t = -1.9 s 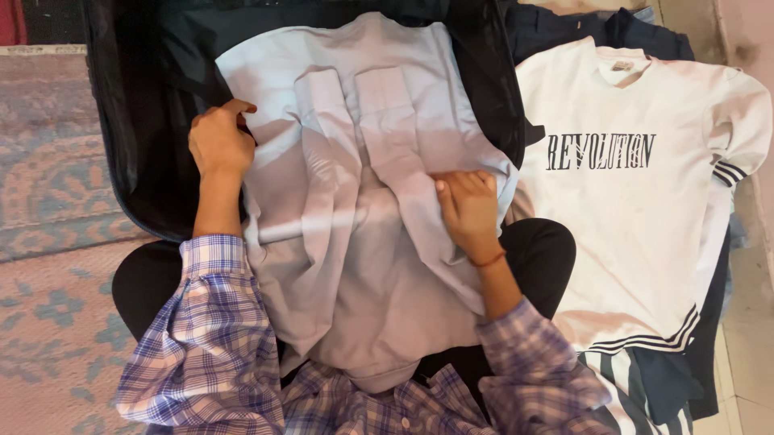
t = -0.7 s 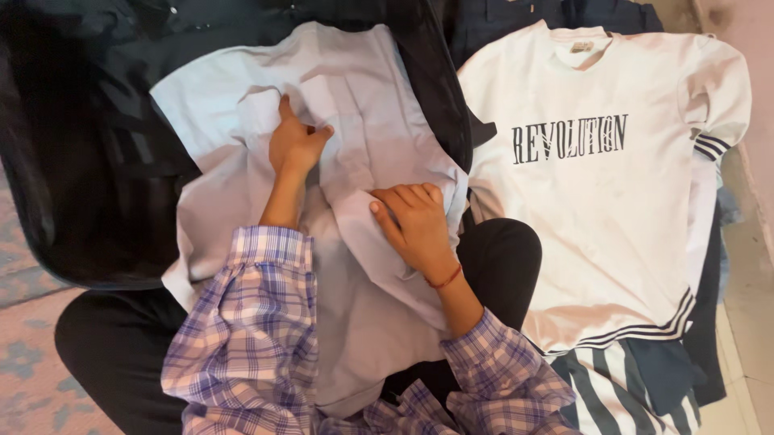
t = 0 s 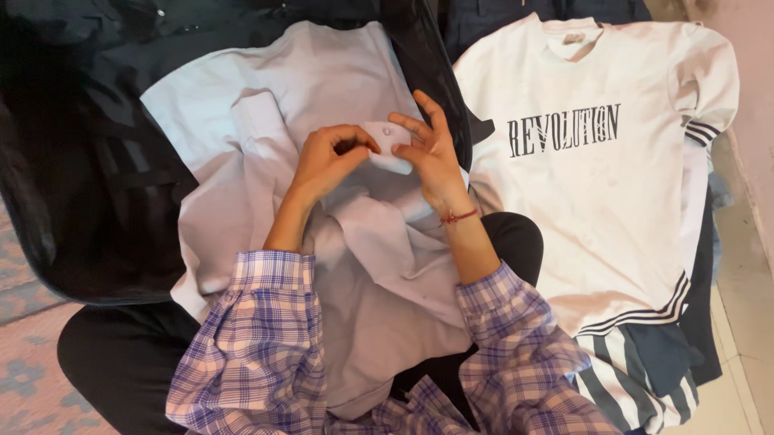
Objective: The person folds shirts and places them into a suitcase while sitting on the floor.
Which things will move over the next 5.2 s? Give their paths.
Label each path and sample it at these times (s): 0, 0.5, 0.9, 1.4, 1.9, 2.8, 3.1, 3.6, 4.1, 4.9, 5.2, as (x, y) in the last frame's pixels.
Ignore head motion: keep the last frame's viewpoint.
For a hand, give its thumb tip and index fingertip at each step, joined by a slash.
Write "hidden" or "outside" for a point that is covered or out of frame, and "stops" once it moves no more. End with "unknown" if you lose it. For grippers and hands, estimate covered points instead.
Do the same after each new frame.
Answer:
left hand: (363, 153)/(370, 150) (369, 142)/(369, 129) (373, 140)/(368, 127) (373, 135)/(368, 120) (380, 143)/(373, 133) (374, 150)/(363, 148) (373, 148)/(364, 147) (371, 149)/(372, 129) (371, 147)/(372, 113) (378, 153)/(384, 127) (374, 142)/(379, 117)
right hand: (394, 148)/(415, 94) (388, 150)/(396, 111) (385, 142)/(391, 130) (390, 138)/(388, 132) (388, 149)/(384, 140) (382, 152)/(389, 145) (376, 154)/(390, 145) (388, 149)/(388, 143) (380, 151)/(388, 138) (383, 152)/(378, 140) (389, 146)/(387, 138)

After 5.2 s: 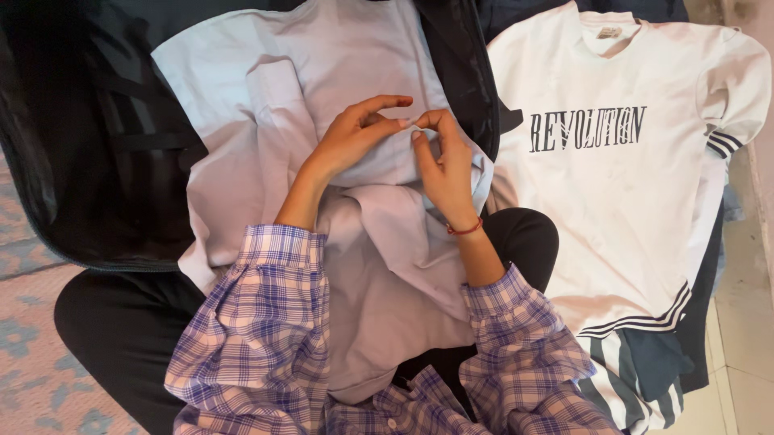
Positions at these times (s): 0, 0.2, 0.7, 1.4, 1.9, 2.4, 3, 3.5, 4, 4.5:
left hand: (403, 128)/(409, 103) (396, 125)/(406, 95) (358, 77)/(350, 78) (329, 67)/(369, 86) (335, 116)/(336, 79) (336, 129)/(323, 100) (322, 111)/(332, 81) (348, 90)/(359, 76) (369, 86)/(364, 90) (384, 103)/(369, 99)
right hand: (419, 134)/(418, 125) (417, 135)/(417, 126) (472, 104)/(488, 78) (393, 153)/(403, 145) (577, 150)/(595, 152) (672, 174)/(720, 177) (378, 118)/(391, 75) (402, 110)/(405, 92) (408, 112)/(419, 90) (391, 110)/(390, 117)

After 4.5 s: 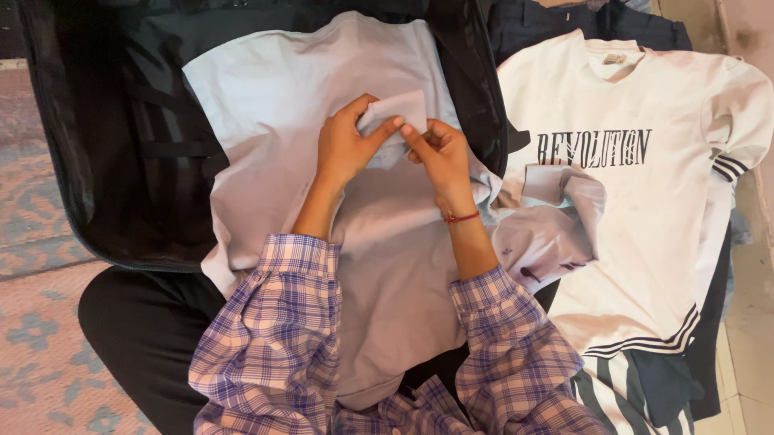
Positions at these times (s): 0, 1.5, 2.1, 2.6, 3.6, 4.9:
left hand: (401, 119)/(387, 115) (402, 139)/(396, 114) (393, 135)/(384, 109) (387, 135)/(386, 108) (394, 138)/(399, 94) (393, 116)/(377, 127)
right hand: (407, 125)/(406, 132) (404, 137)/(397, 137) (397, 136)/(404, 133) (399, 140)/(410, 135) (405, 131)/(401, 126) (403, 128)/(399, 139)

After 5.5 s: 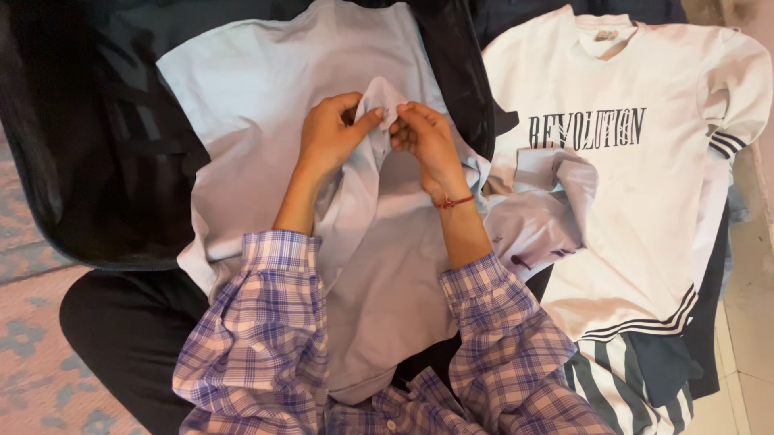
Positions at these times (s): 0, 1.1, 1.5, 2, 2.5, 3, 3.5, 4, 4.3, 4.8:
left hand: (382, 112)/(368, 125) (373, 120)/(376, 118) (381, 126)/(386, 123) (388, 130)/(375, 130) (381, 120)/(375, 118) (382, 128)/(367, 129) (386, 132)/(360, 137) (278, 94)/(322, 65) (277, 91)/(323, 63) (354, 174)/(347, 166)
right hand: (408, 106)/(401, 116) (387, 126)/(382, 129) (395, 129)/(383, 125) (395, 121)/(391, 125) (388, 124)/(397, 124) (391, 122)/(392, 114) (398, 127)/(397, 120) (444, 110)/(436, 101) (441, 110)/(435, 101) (423, 99)/(400, 111)

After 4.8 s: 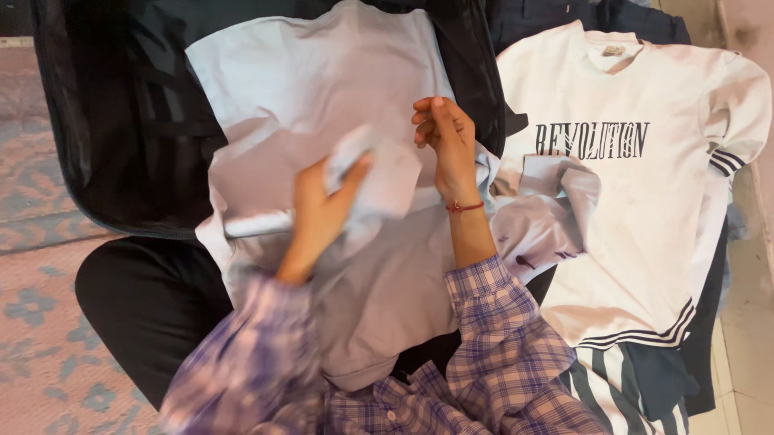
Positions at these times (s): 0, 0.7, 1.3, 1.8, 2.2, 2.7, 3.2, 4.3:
pale lavender long-sleeved shirt: (357, 193) (356, 194) (361, 182) (356, 189) (383, 201) (360, 195) (357, 188) (357, 181)
left hand: (370, 168)/(363, 160) (107, 217)/(55, 207) (315, 189)/(309, 189) (384, 131)/(411, 121) (420, 116)/(435, 115) (418, 117)/(422, 109) (416, 109)/(417, 96) (415, 110)/(420, 115)
right hand: (440, 100)/(417, 111) (437, 99)/(417, 108) (449, 129)/(451, 120) (563, 207)/(580, 190) (641, 138)/(670, 119) (401, 162)/(397, 148) (463, 122)/(442, 152) (437, 126)/(463, 84)

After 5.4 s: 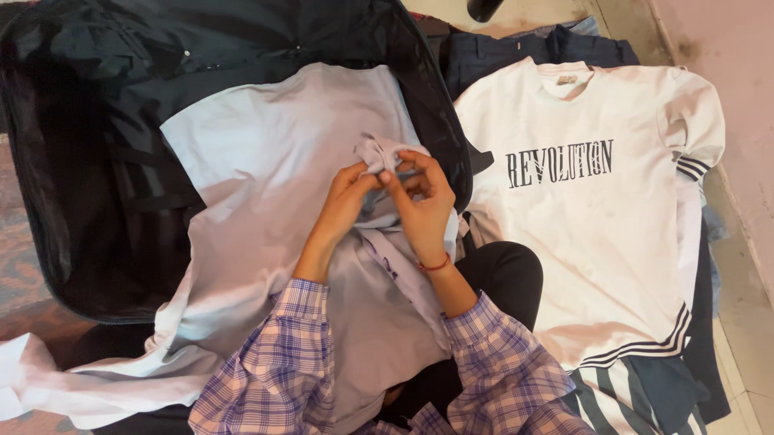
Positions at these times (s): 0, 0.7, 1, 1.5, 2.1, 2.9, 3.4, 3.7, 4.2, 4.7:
left hand: (374, 177)/(381, 184) (380, 166)/(373, 164) (379, 169)/(371, 170) (388, 174)/(372, 184) (384, 167)/(369, 182) (382, 173)/(371, 176) (383, 169)/(379, 164) (333, 142)/(322, 135) (354, 284)/(359, 269) (273, 418)/(294, 366)
right hand: (385, 177)/(401, 156) (384, 173)/(391, 158) (390, 167)/(388, 165) (402, 166)/(403, 168) (394, 171)/(396, 169) (400, 164)/(395, 170) (408, 162)/(395, 168) (433, 147)/(423, 153) (456, 158)/(479, 144) (461, 209)/(468, 193)

